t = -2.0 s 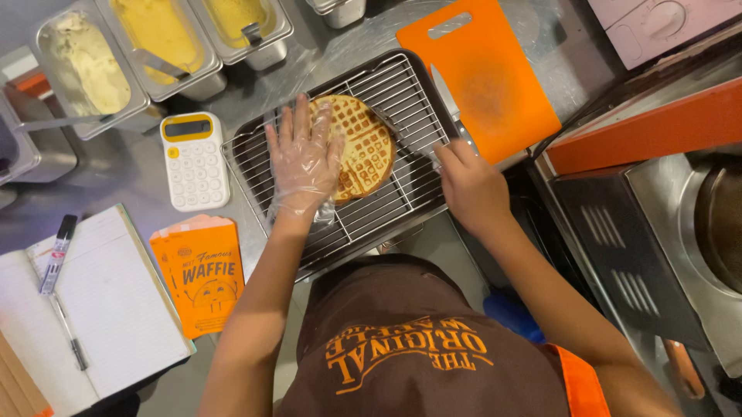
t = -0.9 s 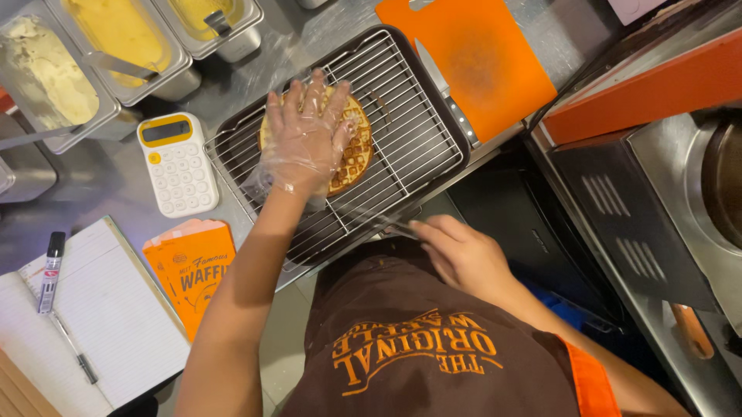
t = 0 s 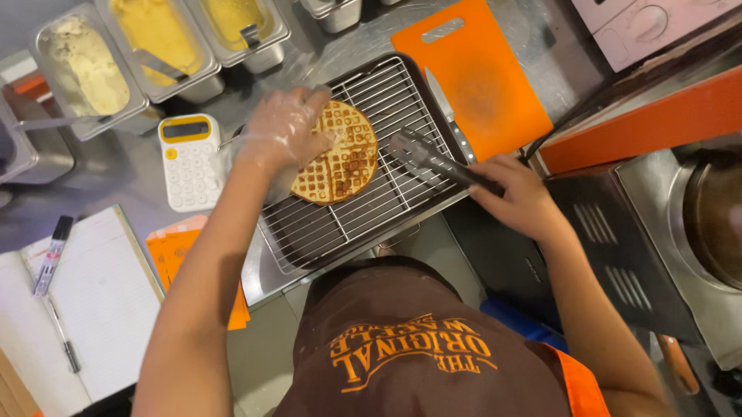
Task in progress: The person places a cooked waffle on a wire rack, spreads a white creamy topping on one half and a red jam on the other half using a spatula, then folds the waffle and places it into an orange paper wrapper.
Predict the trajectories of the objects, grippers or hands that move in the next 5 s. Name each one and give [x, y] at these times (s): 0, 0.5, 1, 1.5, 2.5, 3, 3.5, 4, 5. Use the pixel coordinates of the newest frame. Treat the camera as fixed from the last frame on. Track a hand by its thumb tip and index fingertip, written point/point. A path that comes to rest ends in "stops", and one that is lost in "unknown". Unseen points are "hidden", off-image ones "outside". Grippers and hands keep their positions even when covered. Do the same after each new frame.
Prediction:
round waffle: [328, 151] [338, 117] [386, 176] [377, 171] [342, 183] [355, 212] [351, 202] [348, 171] [352, 175]
metal tongs: [443, 163] [455, 148] [418, 170] [409, 172] [364, 193] [393, 204] [384, 193] [361, 168] [370, 177]
left hand: [331, 140]/[324, 94] [309, 125]/[309, 118] [333, 202]/[332, 168] [195, 214]/[191, 194] [280, 170]/[278, 159] [310, 230]/[304, 211] [199, 228]/[192, 207] [289, 202]/[293, 175] [306, 185]/[302, 166]
right hand: [472, 192]/[470, 170] [487, 186]/[490, 154] [437, 180]/[431, 158] [437, 187]/[441, 173] [409, 222]/[405, 206] [406, 213]/[400, 196] [413, 206]/[416, 192] [403, 212]/[408, 206] [411, 205]/[421, 200]

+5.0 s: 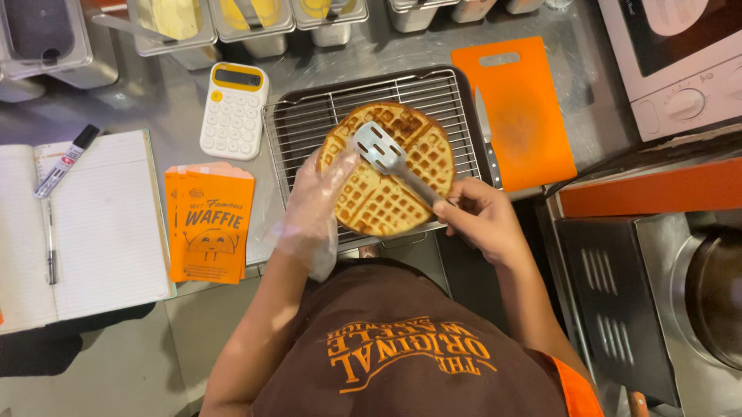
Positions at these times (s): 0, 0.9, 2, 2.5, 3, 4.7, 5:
round waffle: [385, 169] [355, 172] stops
metal tongs: [406, 174] [496, 118] [482, 124] stops
metal cream spatula: [131, 29] [131, 29] hidden outside [174, 31] hidden [403, 156]
left hand: [352, 161]/[345, 146] [417, 244]/[417, 216] [112, 39]/[141, 52] [121, 39]/[136, 48] [121, 47]/[132, 51] [133, 95]/[136, 87] [301, 143]/[302, 120]
right hand: [438, 208]/[447, 206] [501, 157]/[515, 149] [140, 32]/[139, 22] outside [176, 2]/[173, 8] unknown

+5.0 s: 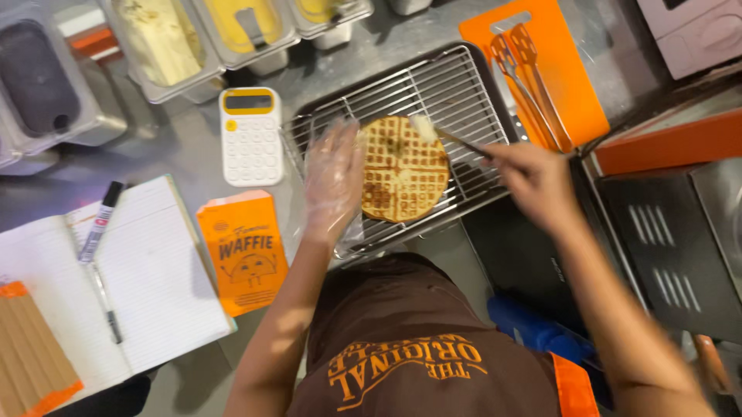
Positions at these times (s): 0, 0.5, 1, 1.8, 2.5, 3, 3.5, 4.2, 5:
metal cream spatula: [458, 140] [462, 162] [452, 156] [455, 163] [448, 189] [446, 198] [437, 219] [448, 186] [468, 141]
left hand: [352, 150]/[346, 126] [389, 142]/[383, 112] [391, 143]/[387, 113] [391, 145]/[387, 112] [389, 144]/[386, 110] [387, 143]/[385, 110] [389, 140]/[386, 107] stops
right hand: [492, 159]/[477, 140] [504, 189]/[490, 167] [484, 180]/[468, 160] [499, 187]/[480, 169] [487, 217]/[470, 192] [492, 219]/[470, 201] [486, 247]/[462, 221] [487, 215]/[479, 210] [495, 177]/[485, 148]

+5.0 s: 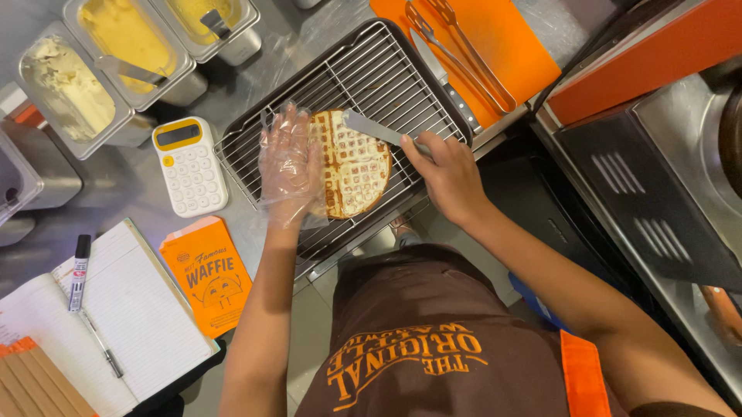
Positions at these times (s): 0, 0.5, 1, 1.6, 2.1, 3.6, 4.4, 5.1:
metal cream spatula: [386, 133] [394, 132] [365, 136] [380, 140] [401, 141] [435, 214] [405, 176] outside
left hand: [316, 143]/[304, 111] [314, 145]/[301, 114] [313, 145]/[302, 114] [313, 147]/[302, 115] [313, 146]/[302, 114] [309, 147]/[297, 116] [311, 147]/[299, 112] [250, 216]/[247, 188]
right hand: [426, 164]/[402, 138] [439, 163]/[416, 138] [405, 169]/[382, 142] [422, 164]/[394, 141] [453, 169]/[422, 145] [476, 244]/[446, 219] [440, 186]/[439, 193] [76, 126]/[55, 121]

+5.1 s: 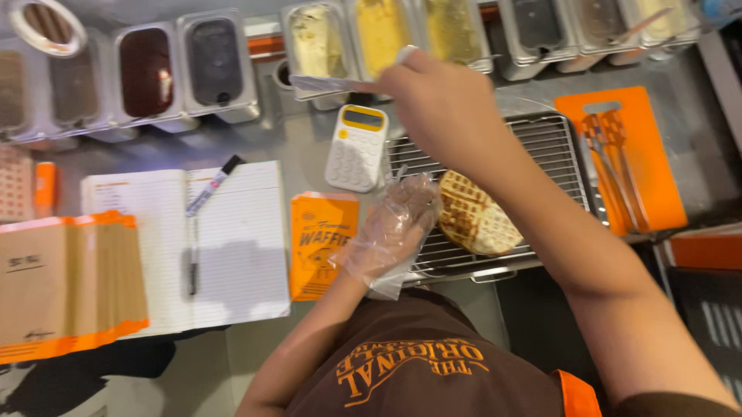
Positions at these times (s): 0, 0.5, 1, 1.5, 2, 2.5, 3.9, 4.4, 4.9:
round waffle: [478, 211] [478, 211] [470, 213] [462, 203] [455, 187] [430, 186] [245, 261] [205, 259] [194, 253]
metal tongs: [616, 171] [616, 171] [601, 158] [578, 177] [537, 191] [498, 216] [590, 191] hidden hidden
left hand: [431, 214]/[440, 193] [390, 210]/[397, 195] [448, 213]/[422, 188] [469, 178]/[474, 165] [412, 129]/[432, 146] [400, 177]/[429, 167] [246, 292]/[219, 255] [182, 279]/[173, 253] [170, 266]/[166, 241]
right hand: [404, 96]/[396, 87] [328, 62]/[327, 61] [587, 184]/[617, 160] [609, 201]/[602, 178] [561, 204]/[554, 196] [523, 247]/[514, 234] [502, 115]/[506, 85] [161, 146]/[151, 138] [126, 132]/[104, 122]

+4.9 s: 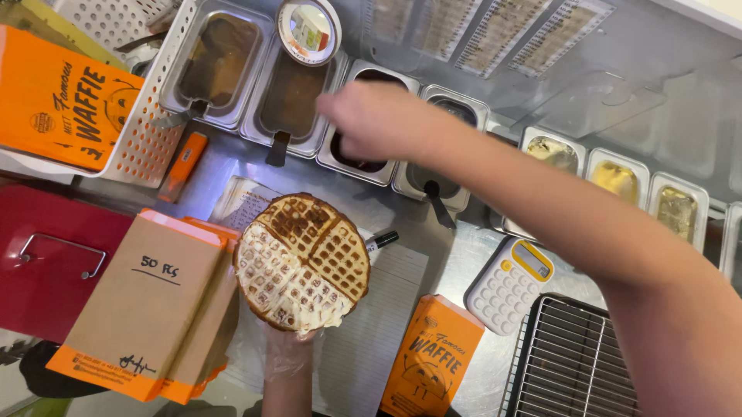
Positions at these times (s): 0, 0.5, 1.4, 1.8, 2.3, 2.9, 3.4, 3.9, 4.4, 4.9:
round waffle: [303, 263] [302, 246] [290, 242] [305, 239] [294, 241] [292, 246] [293, 241] [377, 254] [561, 351] [659, 404]
metal jam spatula: hidden hidden [377, 131] [346, 185] [378, 116] [371, 138] [383, 134] [519, 267] outside outside
left hand: [297, 274]/[290, 240] [289, 260]/[286, 228] [272, 257]/[276, 226] [278, 253]/[286, 223] [265, 258]/[276, 225] [257, 261]/[274, 229] [254, 257]/[276, 225] [323, 259]/[353, 237] [556, 296]/[556, 312] [658, 371]/[640, 357]
right hand: [353, 138]/[340, 119] [391, 101]/[396, 101] [412, 115]/[408, 119] [420, 175]/[399, 162] [439, 118]/[419, 107] [392, 111]/[390, 109] [427, 114]/[417, 119] [610, 302]/[596, 279] outside outside

